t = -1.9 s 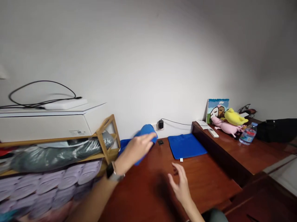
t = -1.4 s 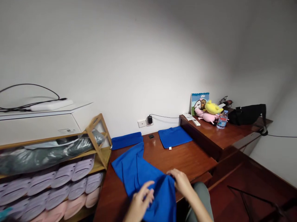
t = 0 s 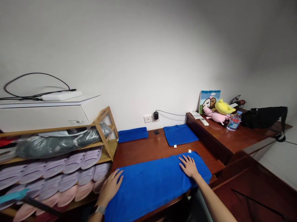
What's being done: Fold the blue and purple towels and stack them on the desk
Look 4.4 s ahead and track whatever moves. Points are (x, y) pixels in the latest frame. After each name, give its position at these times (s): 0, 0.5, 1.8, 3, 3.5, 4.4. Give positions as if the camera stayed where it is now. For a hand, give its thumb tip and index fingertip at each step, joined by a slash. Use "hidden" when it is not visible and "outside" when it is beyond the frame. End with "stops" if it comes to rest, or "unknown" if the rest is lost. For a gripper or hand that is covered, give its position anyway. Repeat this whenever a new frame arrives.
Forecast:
blue towel: (153, 183) (154, 181) (157, 179) (159, 179) (165, 176) (158, 173)
left hand: (119, 176)/(120, 170) (118, 177)/(119, 169) (125, 170)/(123, 163) (104, 208)/(100, 203) (124, 172)/(124, 165) (125, 169)/(123, 162)
right hand: (180, 163)/(179, 157) (180, 157)/(180, 151) (187, 150)/(187, 146) (175, 168)/(174, 162) (142, 167)/(142, 159) (185, 148)/(184, 144)

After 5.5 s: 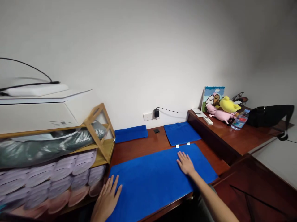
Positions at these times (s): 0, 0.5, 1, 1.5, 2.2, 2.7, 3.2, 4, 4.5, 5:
blue towel: (159, 178) (161, 179) (159, 178) (163, 179) (158, 177) (162, 179) (159, 178) (159, 175) (159, 168) (162, 168)
left hand: (119, 188)/(118, 176) (119, 187)/(118, 176) (171, 184)/(171, 172) (103, 216)/(100, 200) (155, 192)/(154, 179) (156, 174)/(156, 164) (124, 171)/(121, 163) unknown
right hand: (177, 160)/(177, 153) (194, 154)/(195, 149) (177, 174)/(174, 165) (182, 173)/(180, 164) (200, 169)/(199, 161) (169, 164)/(167, 156) (183, 151)/(183, 146) (194, 145)/(194, 141) (194, 143)/(193, 142) (195, 140)/(194, 141)

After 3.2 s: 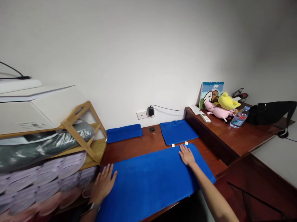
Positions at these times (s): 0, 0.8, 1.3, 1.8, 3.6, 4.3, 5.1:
blue towel: (153, 180) (153, 176) (153, 169) (156, 169) (124, 200) (126, 193) outside
right hand: (179, 152)/(179, 145) (191, 144)/(191, 140) (191, 142)/(190, 141) (191, 140)/(191, 140) (110, 164)/(106, 166) (164, 149)/(163, 142) (203, 169)/(196, 166)

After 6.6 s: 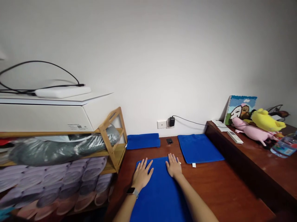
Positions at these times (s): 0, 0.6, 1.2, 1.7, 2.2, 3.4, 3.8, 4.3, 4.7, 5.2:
blue towel: (158, 190) (155, 188) (157, 184) (159, 192) (161, 194) (166, 197) (164, 199) (161, 200) (162, 202) (161, 194)
left hand: (151, 168)/(151, 160) (148, 171)/(148, 162) (152, 165)/(152, 157) (155, 175)/(156, 165) (156, 191)/(157, 177) (161, 213)/(159, 195) outside/(143, 202) (147, 210)/(144, 193) (155, 182)/(156, 171) (147, 173)/(143, 164)
right hand: (166, 161)/(167, 154) (162, 164)/(162, 157) (159, 163)/(159, 156) (160, 173)/(159, 164) (166, 184)/(166, 172) (170, 210)/(169, 193) (184, 214)/(185, 197) (177, 201)/(178, 186) (163, 178)/(163, 168) (174, 166)/(176, 158)

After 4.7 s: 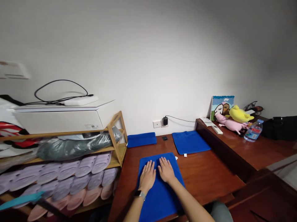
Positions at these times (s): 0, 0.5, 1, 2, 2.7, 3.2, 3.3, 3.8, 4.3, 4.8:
blue towel: (159, 184) (159, 180) (154, 191) (176, 180) (188, 139) (188, 142) (188, 142) (194, 143) stops
left hand: (153, 171)/(153, 163) (146, 166)/(143, 159) (130, 187)/(125, 187) (157, 161)/(153, 165) (175, 130)/(175, 130) (177, 148)/(177, 143) (177, 149)/(177, 144) (149, 180)/(152, 172) (136, 180)/(139, 172) (135, 182)/(138, 173)
right hand: (159, 167)/(160, 159) (169, 158)/(170, 152) (178, 190)/(175, 183) (198, 162)/(195, 164) (198, 129)/(197, 124) (202, 146)/(202, 142) (202, 145)/(202, 142) (188, 166)/(184, 162) (157, 155)/(155, 157) (153, 144)/(153, 146)

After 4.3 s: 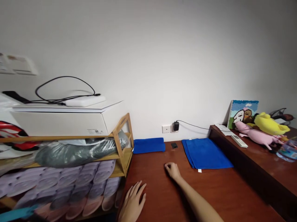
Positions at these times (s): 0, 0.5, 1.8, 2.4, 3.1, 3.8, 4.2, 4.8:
blue towel: (149, 146) (149, 145) (178, 207) outside outside outside (174, 208) (175, 207)
left hand: (143, 194)/(146, 183) (142, 197)/(145, 184) (146, 163)/(148, 160) (189, 190)/(184, 180) outside (140, 189)/(135, 189) (133, 180)/(135, 179) (137, 191)/(138, 180)
right hand: (166, 165)/(165, 167) (162, 150)/(162, 152) (218, 132)/(211, 126) (236, 165)/(218, 152) outside (237, 176)/(234, 181) (222, 171)/(221, 174) (202, 179)/(198, 171)

